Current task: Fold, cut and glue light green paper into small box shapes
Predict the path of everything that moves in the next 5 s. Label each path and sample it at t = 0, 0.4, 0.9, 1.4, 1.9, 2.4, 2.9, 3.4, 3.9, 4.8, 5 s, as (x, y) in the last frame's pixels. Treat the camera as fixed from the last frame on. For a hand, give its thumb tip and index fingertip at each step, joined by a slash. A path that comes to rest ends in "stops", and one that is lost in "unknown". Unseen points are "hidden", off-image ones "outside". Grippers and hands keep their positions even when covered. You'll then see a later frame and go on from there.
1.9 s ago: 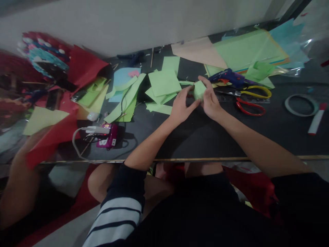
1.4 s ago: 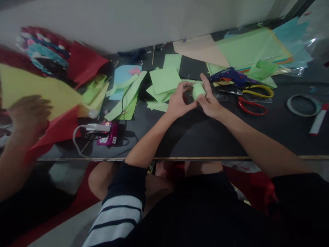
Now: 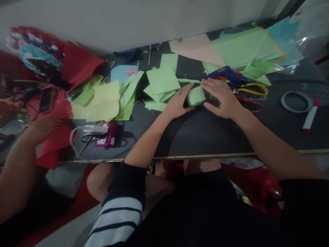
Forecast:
small light green paper box: (196, 96) (191, 99) (193, 100) (195, 100) (194, 98) (194, 98) (192, 99) (193, 98) (193, 95) (192, 97) (191, 101)
left hand: (196, 109)/(194, 85) (195, 109)/(192, 82) (198, 110)/(195, 90) (197, 109)/(193, 83) (196, 112)/(193, 83) (183, 95)/(179, 74) (184, 90)/(185, 80) (192, 95)/(191, 89) (190, 99)/(191, 83) (189, 110)/(191, 86) (190, 109)/(190, 84)
right hand: (200, 107)/(192, 89) (195, 103)/(186, 93) (196, 105)/(188, 91) (203, 108)/(190, 93) (194, 112)/(197, 80) (199, 106)/(198, 76) (198, 104)/(193, 81) (189, 110)/(200, 74) (190, 109)/(198, 77) (196, 107)/(187, 91) (194, 108)/(187, 93)

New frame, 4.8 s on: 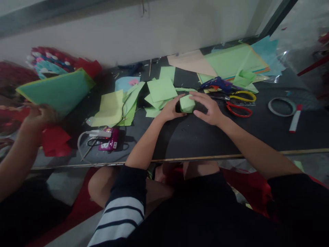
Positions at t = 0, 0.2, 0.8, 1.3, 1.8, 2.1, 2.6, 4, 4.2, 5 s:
small light green paper box: (187, 104) (187, 108) (188, 102) (188, 102) (188, 105) (190, 109) (190, 103) (192, 111) stops
purple pen: hidden hidden hidden hidden hidden (232, 76) (224, 110) (212, 99) (211, 100) (207, 104)
left hand: (186, 115)/(187, 94) (187, 115)/(186, 92) (188, 115)/(186, 90) (192, 113)/(185, 90) (191, 113)/(189, 94) (193, 118)/(192, 97) (209, 121)/(201, 113) (195, 122)/(191, 105) stops
right hand: (191, 112)/(183, 98) (189, 113)/(183, 100) (190, 114)/(184, 96) (205, 99)/(206, 79) (231, 88)/(230, 83) (233, 84)/(239, 81) (197, 109)/(217, 113) (192, 97)/(202, 101) (189, 103)/(200, 104) (188, 106)/(198, 107)

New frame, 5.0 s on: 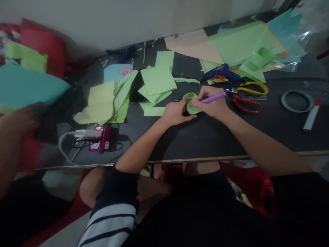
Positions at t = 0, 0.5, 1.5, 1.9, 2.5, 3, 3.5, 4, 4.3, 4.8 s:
small light green paper box: (192, 104) (192, 104) (193, 104) (193, 104) (192, 104) (192, 104) (193, 104) (191, 93) (188, 95) (190, 104)
purple pen: (212, 99) (213, 98) (219, 95) (219, 94) (219, 97) (214, 100) (220, 96) (236, 83) (232, 83) (214, 97)
left hand: (195, 116)/(191, 99) (194, 116)/(191, 98) (194, 116)/(191, 98) (194, 116)/(192, 98) (194, 116)/(192, 98) (195, 116)/(192, 99) (194, 116)/(192, 98) (193, 102)/(189, 87) (186, 96)/(182, 82) (189, 118)/(183, 95)
right hand: (189, 100)/(201, 102) (193, 98)/(202, 100) (192, 98)/(205, 99) (193, 96)/(206, 97) (193, 104)/(206, 103) (193, 105)/(203, 105) (198, 102)/(208, 102) (216, 72)/(221, 84) (217, 73)/(213, 82) (194, 107)/(199, 91)

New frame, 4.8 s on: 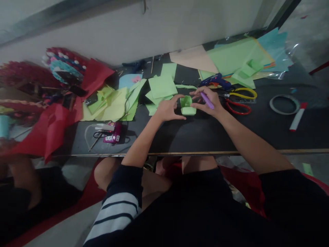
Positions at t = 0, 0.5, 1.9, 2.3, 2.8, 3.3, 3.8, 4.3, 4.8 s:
small light green paper box: (188, 106) (183, 100) (189, 94) (188, 95) (188, 93) (187, 96) (184, 99) (187, 95) (187, 95)
purple pen: (207, 100) (201, 100) (206, 97) (204, 99) (200, 96) (203, 95) (198, 103) (202, 96) (200, 98)
left hand: (187, 118)/(182, 99) (185, 90)/(171, 97) (188, 97)/(185, 88) (188, 104)/(184, 91) (183, 91)/(183, 93) (185, 102)/(181, 92) (180, 106)/(182, 89) (184, 106)/(181, 85) (182, 105)/(185, 91)
right hand: (189, 108)/(195, 95) (186, 112)/(192, 96) (189, 106)/(196, 89) (187, 106)/(195, 92) (186, 99)/(193, 92) (189, 97)/(194, 93) (185, 109)/(188, 97) (189, 102)/(193, 89) (188, 103)/(192, 91)

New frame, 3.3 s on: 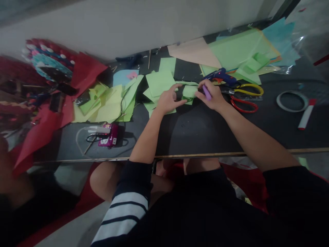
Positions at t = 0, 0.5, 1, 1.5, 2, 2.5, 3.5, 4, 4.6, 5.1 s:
small light green paper box: (189, 93) (185, 97) (189, 92) (189, 92) (187, 93) (186, 92) (186, 95) (187, 98) (185, 101) (186, 98)
purple pen: (206, 92) (201, 101) (205, 94) (202, 96) (200, 97) (201, 96) (196, 101) stops
left hand: (187, 100)/(182, 88) (181, 104)/(182, 85) (185, 104)/(182, 81) (183, 102)/(186, 87) (182, 102)/(181, 86) (185, 102)/(177, 104) (185, 88)/(176, 98) (187, 89)/(176, 98) (188, 97)/(185, 96) (186, 109)/(183, 91)
right hand: (191, 95)/(196, 90) (187, 107)/(190, 94) (191, 100)/(195, 86) (189, 101)/(193, 88) (187, 103)/(191, 90) (186, 102)/(191, 89) (189, 105)/(190, 94) (188, 108)/(191, 93) (188, 112)/(194, 94) (185, 113)/(192, 92)

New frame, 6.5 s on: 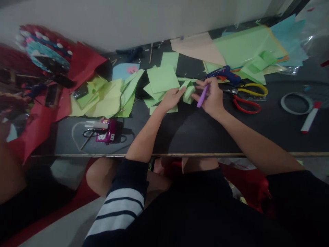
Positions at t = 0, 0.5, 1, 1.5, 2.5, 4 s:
small light green paper box: (189, 93) (188, 95) (188, 93) (188, 95) (194, 86) (191, 86)
purple pen: (203, 96) (197, 102) (199, 98) (193, 103) (213, 89) (209, 99)
left hand: (186, 85)/(178, 98) (182, 84)/(174, 95) (182, 84)/(176, 95) (185, 83)/(176, 96) (196, 87)/(194, 90) (193, 92)/(191, 90)
right hand: (187, 98)/(196, 86) (182, 111)/(193, 89) (185, 104)/(197, 84) (183, 108)/(191, 94) (196, 94)/(207, 83) (200, 92)/(202, 85)

